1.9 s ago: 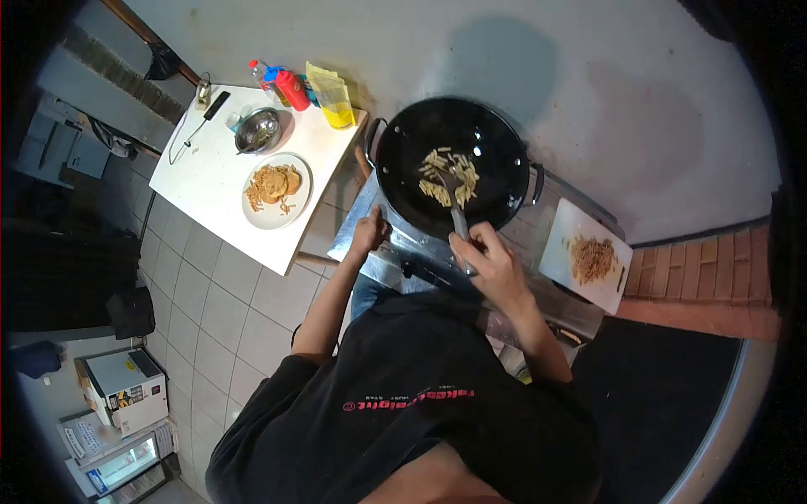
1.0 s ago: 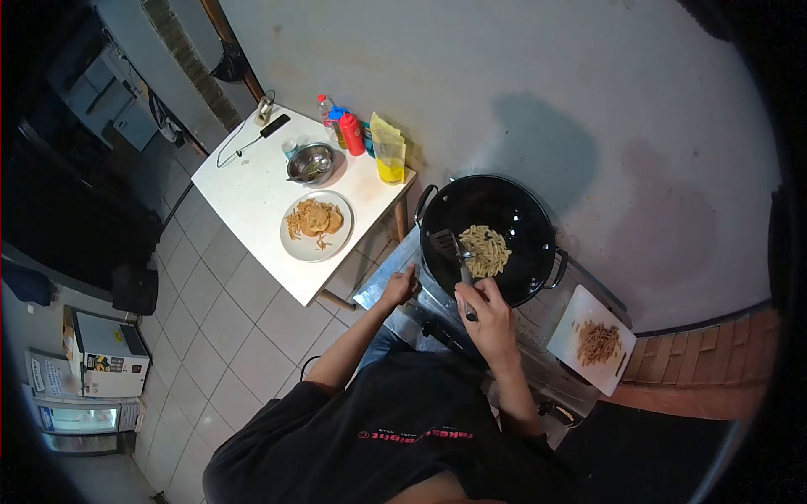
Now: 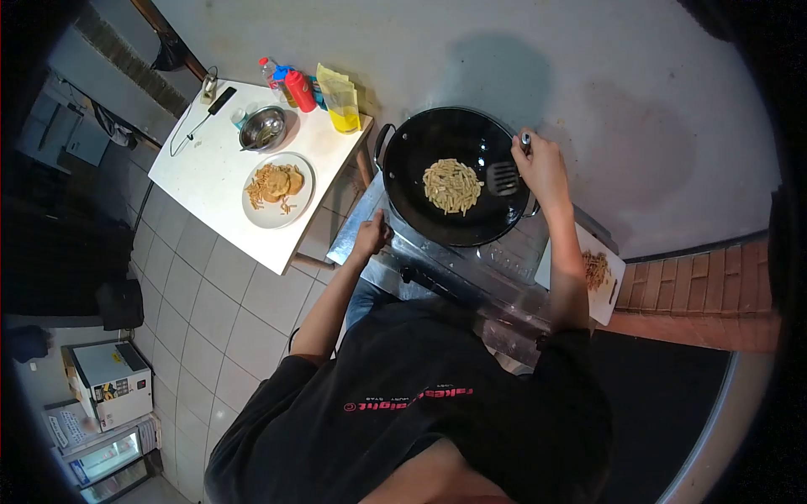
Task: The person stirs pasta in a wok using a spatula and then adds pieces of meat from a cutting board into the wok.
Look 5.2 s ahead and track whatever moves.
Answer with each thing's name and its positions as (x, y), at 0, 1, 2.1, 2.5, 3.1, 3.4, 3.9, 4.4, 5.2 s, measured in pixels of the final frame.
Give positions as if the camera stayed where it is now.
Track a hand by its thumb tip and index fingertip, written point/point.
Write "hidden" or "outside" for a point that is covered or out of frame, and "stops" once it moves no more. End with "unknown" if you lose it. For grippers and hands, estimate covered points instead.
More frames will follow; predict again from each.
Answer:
slotted metal spatula: (511, 168) (469, 209) (469, 209) (449, 197) (458, 214) (461, 199) (473, 205) (487, 199) (472, 201)
right hand: (519, 139)/(525, 145) (467, 239)/(466, 237) (465, 250)/(461, 243) (448, 231)/(445, 227) (466, 249)/(462, 247) (463, 234)/(460, 229) (485, 233)/(481, 234) (511, 209)/(501, 215) (477, 208)/(480, 206)

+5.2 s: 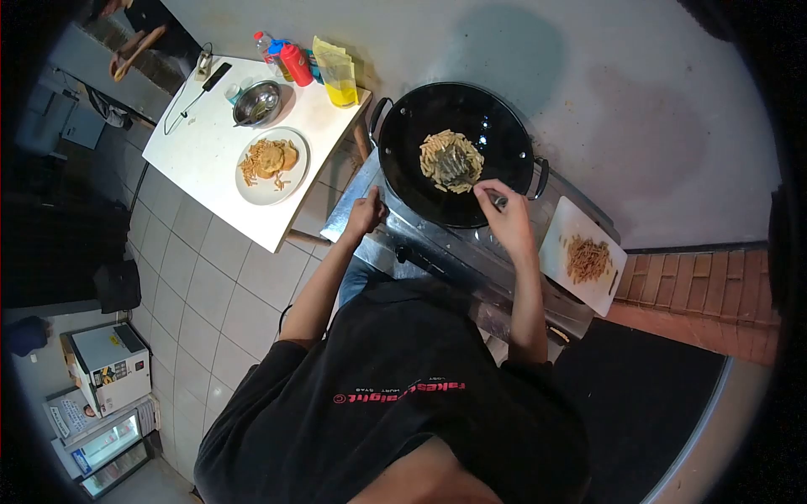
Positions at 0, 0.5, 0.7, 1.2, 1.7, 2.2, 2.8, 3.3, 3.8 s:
right hand: (477, 188)/(480, 186) (483, 182)/(485, 185) (473, 190)/(476, 189) (486, 178)/(490, 181) (475, 190)/(479, 186) (467, 186)/(472, 186) (458, 198)/(469, 203) (464, 183)/(466, 193) (457, 198)/(462, 202)

